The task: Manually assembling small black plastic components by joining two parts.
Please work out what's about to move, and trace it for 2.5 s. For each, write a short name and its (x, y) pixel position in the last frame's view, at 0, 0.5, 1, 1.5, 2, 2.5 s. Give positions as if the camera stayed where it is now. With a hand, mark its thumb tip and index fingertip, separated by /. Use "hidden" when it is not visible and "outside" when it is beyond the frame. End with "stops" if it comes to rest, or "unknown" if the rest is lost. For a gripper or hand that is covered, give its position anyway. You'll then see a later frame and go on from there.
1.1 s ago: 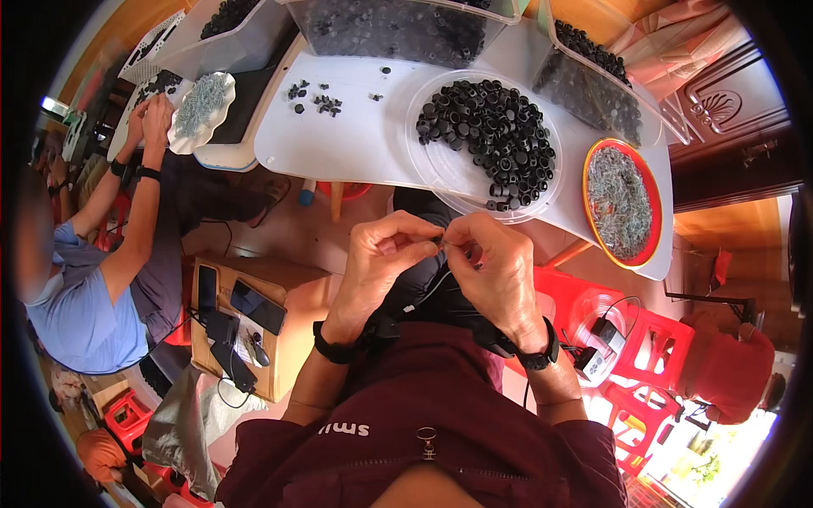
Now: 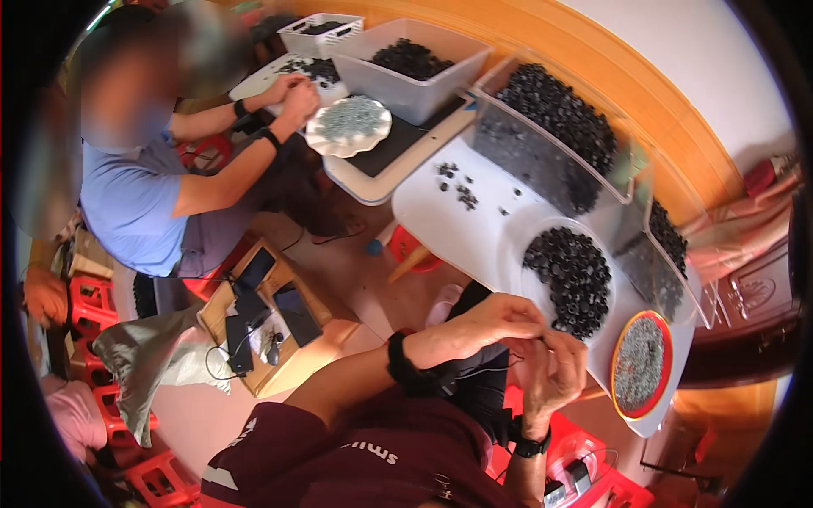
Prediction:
small black plastic insert: hidden (575, 352) (554, 353) (547, 357) (546, 358) (540, 360)
left hand: (539, 329)/(542, 328) (545, 267)/(546, 254) (528, 277)/(539, 260) (532, 276)/(537, 267) (530, 260)/(536, 255) (530, 278)/(537, 270)
right hand: (541, 344)/(548, 336) (572, 353)/(581, 351) (549, 358)/(561, 356) (540, 361)/(551, 356) (539, 363)/(550, 358) (533, 364)/(544, 359)

